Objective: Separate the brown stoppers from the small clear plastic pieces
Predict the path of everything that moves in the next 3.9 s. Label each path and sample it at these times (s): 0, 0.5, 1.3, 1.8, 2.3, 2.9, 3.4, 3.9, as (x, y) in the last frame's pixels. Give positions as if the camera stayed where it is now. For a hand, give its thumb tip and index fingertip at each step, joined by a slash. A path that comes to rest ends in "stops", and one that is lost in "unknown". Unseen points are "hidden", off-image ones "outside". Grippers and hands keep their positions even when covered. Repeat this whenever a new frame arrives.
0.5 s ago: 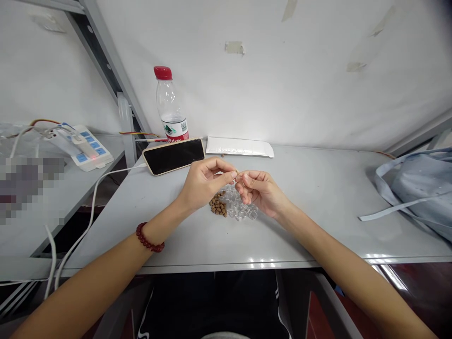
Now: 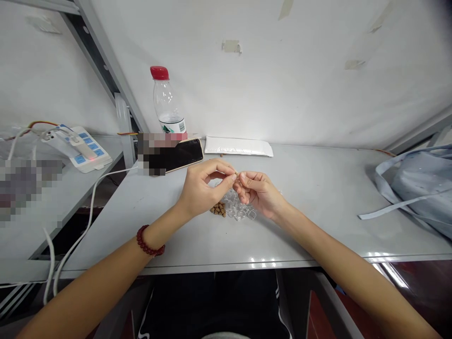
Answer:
brown stopper in clear plastic piece: (238, 177) (238, 177) (243, 169) (237, 178) stops
left hand: (235, 178)/(236, 179) (235, 177)/(237, 178) (212, 185)/(216, 187) (204, 201)/(210, 203) (218, 193)/(220, 197) (240, 188)/(239, 186) (235, 196)/(232, 197) (218, 210)/(223, 210)
right hand: (238, 174)/(240, 187) (239, 173)/(238, 188) (246, 169)/(246, 174) (252, 172)/(251, 176) (254, 181)/(254, 184) (243, 182)/(238, 185) (239, 186)/(235, 190) (242, 179)/(245, 183)

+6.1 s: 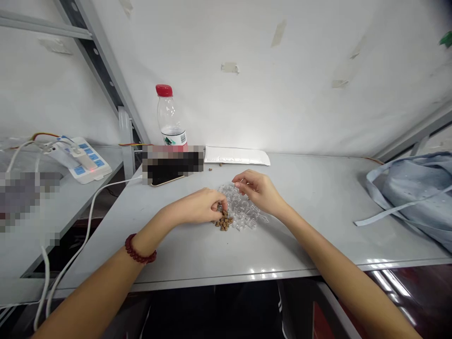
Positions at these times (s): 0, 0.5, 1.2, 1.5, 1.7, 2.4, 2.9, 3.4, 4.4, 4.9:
left hand: (218, 216)/(224, 216) (220, 216)/(224, 218) (230, 193)/(230, 193) (232, 192)/(232, 192) (234, 196)/(231, 195) (214, 201)/(220, 204) (218, 205)/(221, 209) (218, 198)/(220, 201) (234, 201)/(226, 198) (241, 199)/(236, 203)
right hand: (237, 183)/(233, 185) (236, 185)/(232, 187) (233, 186)/(232, 191) (234, 186)/(232, 192) (234, 190)/(231, 192) (239, 188)/(236, 189) (228, 207)/(224, 210) (229, 212)/(219, 212) (230, 198)/(228, 200) (230, 195)/(229, 201)

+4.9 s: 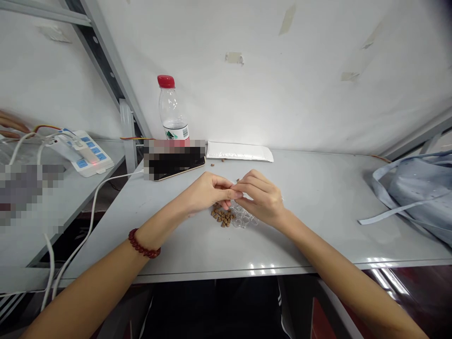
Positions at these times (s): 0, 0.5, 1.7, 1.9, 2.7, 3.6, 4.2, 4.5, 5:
brown stopper in clear plastic piece: (234, 191) (243, 177) hidden hidden hidden hidden hidden hidden hidden
left hand: (244, 194)/(239, 198) (202, 169)/(205, 167) (230, 194)/(228, 200) (228, 194)/(227, 202) (234, 181)/(236, 182) (224, 181)/(224, 184) (232, 219)/(233, 221) (229, 210)/(229, 215) (226, 197)/(228, 201)
right hand: (233, 190)/(231, 196) (244, 179)/(241, 181) (257, 162)/(251, 160) (254, 164)/(249, 164) (233, 186)/(232, 194) (243, 181)/(243, 183) (244, 192)/(241, 193) (239, 226)/(239, 219) (233, 224)/(227, 222)

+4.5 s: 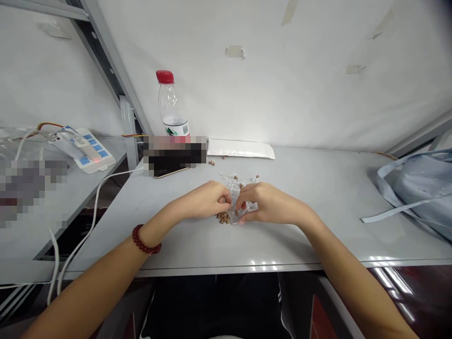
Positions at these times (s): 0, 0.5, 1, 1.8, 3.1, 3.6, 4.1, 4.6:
left hand: (229, 207)/(229, 213) (226, 194)/(228, 198) (230, 183)/(228, 186) (239, 189)/(229, 187) (215, 198)/(219, 203) (215, 198)/(218, 202) stops
right hand: (239, 223)/(239, 216) (232, 222)/(227, 219) (234, 194)/(229, 195) (239, 187)/(235, 187) unknown

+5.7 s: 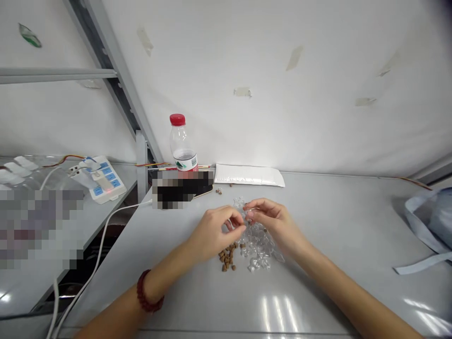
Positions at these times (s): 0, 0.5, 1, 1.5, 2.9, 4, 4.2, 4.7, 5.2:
brown stopper in clear plastic piece: hidden hidden hidden hidden hidden hidden (236, 226) (243, 219) (238, 221)
left hand: (241, 227)/(243, 228) (242, 226)/(244, 229) (241, 226)/(248, 227) (248, 228)/(247, 228) (229, 239)/(227, 245) (228, 233)/(231, 235) (231, 220)/(238, 223) (240, 217)/(244, 217) (230, 225)/(233, 223)
right hand: (249, 214)/(246, 210) (247, 215)/(248, 213) (251, 217)/(252, 212) (251, 221)/(250, 218) (240, 226)/(234, 228) (245, 235)/(234, 241) (248, 234)/(234, 237) (245, 222)/(243, 221) (244, 226)/(240, 224)

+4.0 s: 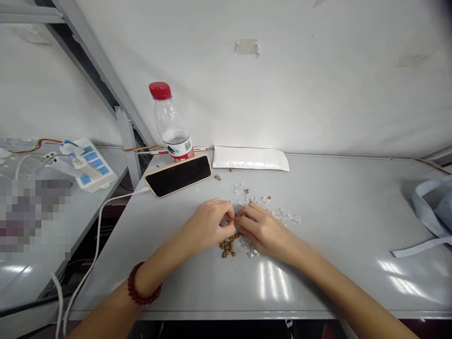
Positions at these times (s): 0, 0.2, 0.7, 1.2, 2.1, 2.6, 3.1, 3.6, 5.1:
left hand: (228, 223)/(232, 225) (231, 212)/(239, 215) (241, 211)/(245, 210) (230, 216)/(234, 213) (234, 223)/(236, 225) (238, 220)/(239, 220) (245, 233)/(238, 227) (241, 234)/(235, 229) (231, 210)/(232, 212)
right hand: (246, 224)/(235, 230) (249, 224)/(234, 226) (247, 216)/(244, 214) (245, 217)/(241, 215) (248, 222)/(247, 225) (248, 224)/(240, 218) (251, 226)/(239, 226) (250, 221)/(241, 221) (244, 210)/(233, 205)

